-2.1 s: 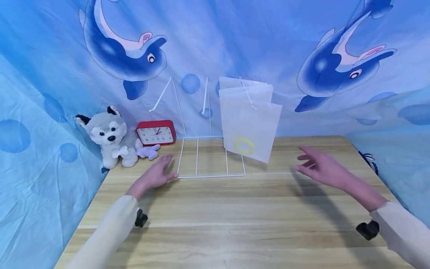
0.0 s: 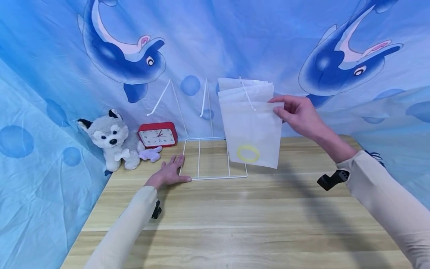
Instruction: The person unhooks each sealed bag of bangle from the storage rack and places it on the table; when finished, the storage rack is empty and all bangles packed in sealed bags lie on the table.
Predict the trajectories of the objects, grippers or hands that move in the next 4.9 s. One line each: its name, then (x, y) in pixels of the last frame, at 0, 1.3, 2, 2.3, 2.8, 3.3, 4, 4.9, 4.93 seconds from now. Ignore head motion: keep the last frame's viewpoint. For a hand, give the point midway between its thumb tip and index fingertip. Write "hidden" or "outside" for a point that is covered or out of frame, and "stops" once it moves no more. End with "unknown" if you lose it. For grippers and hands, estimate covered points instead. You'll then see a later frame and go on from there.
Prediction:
white sealed bag with yellow bangle: (253, 134) (310, 151) (362, 153) (364, 153) (354, 147) (348, 151) (350, 158) (340, 158) (340, 157)
right hand: (270, 106) (329, 123) (380, 127) (382, 123) (372, 112) (363, 121) (356, 131) (351, 132) (352, 132)

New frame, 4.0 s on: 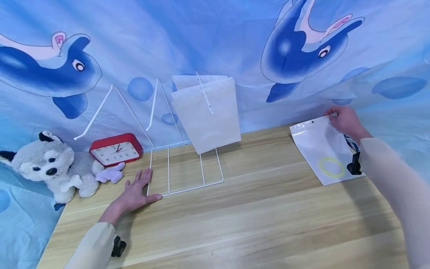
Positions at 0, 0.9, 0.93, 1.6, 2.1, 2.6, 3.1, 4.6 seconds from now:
white sealed bag with yellow bangle: (325, 150) (314, 150) (314, 150) (323, 180) stops
white sealed bag with faint white bangle: (209, 117) (209, 117) (209, 117) (209, 117) (209, 117) (209, 117) (212, 120) (214, 128)
right hand: (327, 117) (323, 118) (323, 118) (302, 120) (249, 101) (231, 85) (225, 89) (219, 97)

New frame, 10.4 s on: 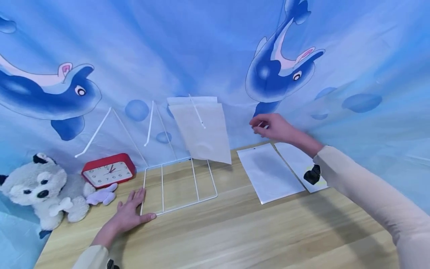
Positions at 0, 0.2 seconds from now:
right hand: (249, 129) (236, 122)

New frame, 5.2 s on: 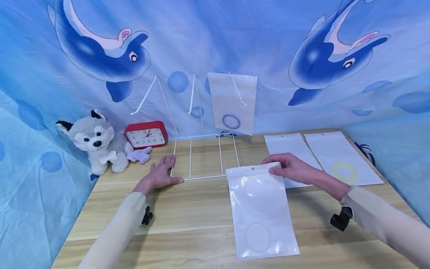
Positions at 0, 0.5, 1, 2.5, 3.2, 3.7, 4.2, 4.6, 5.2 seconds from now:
white sealed bag with blue bangle: (232, 103) (232, 103) (232, 103) (232, 103) (232, 103) (232, 105) (237, 118) (240, 128) (244, 137)
right hand: (263, 170) (259, 172) (259, 175) (257, 161) (250, 82) (245, 81) (251, 89) (257, 99) (264, 106)

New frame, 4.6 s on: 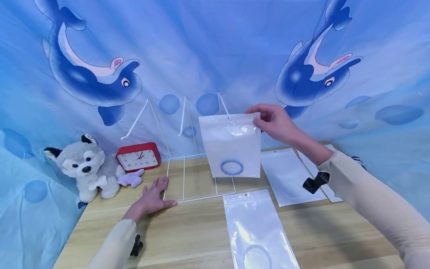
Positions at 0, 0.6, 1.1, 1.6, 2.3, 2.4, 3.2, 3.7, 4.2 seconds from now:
white sealed bag with blue bangle: (231, 146) (236, 154) (239, 160) (222, 186) (186, 227) (185, 236) (193, 239) (194, 243) (195, 244)
right hand: (247, 116) (254, 123) (258, 130) (241, 156) (208, 198) (205, 201) (206, 192) (205, 197) (205, 199)

